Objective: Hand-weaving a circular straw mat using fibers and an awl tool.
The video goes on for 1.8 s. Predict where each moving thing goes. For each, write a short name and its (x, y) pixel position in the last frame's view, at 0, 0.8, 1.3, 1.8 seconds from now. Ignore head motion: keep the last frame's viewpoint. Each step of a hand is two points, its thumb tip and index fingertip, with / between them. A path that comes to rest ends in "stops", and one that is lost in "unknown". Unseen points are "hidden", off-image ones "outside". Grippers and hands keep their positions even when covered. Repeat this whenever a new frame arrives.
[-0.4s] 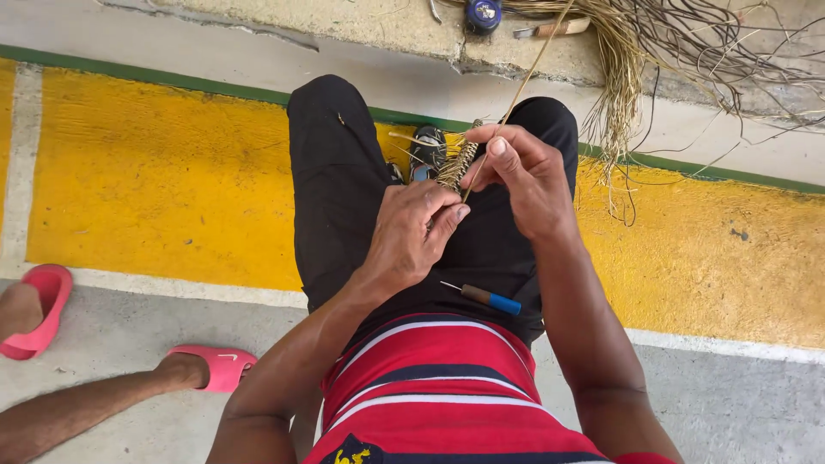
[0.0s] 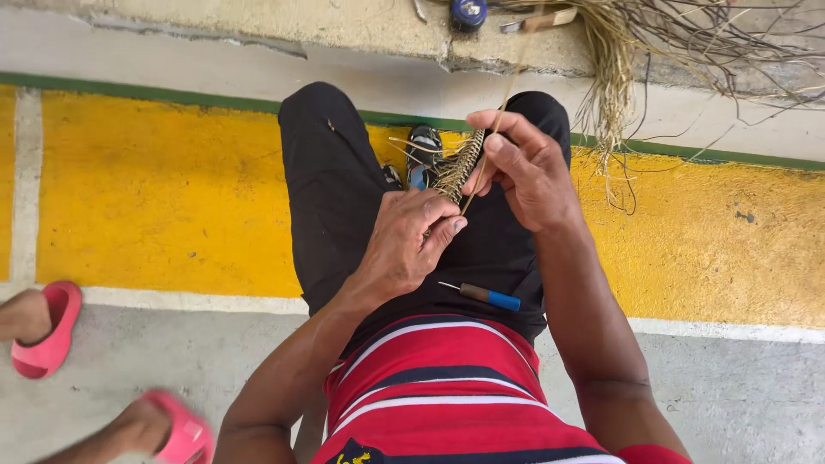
woven straw mat: (447, 188) (453, 198) (454, 202) (452, 206)
long straw fiber strand: (500, 116) (516, 94) (523, 89) (499, 80)
left hand: (464, 222)/(454, 223) (455, 226)/(447, 224) (449, 222)/(439, 222) (436, 229)/(429, 226)
right hand: (496, 138)/(476, 124) (505, 108)/(493, 90) (535, 68)/(523, 44) (602, 33)/(576, 11)

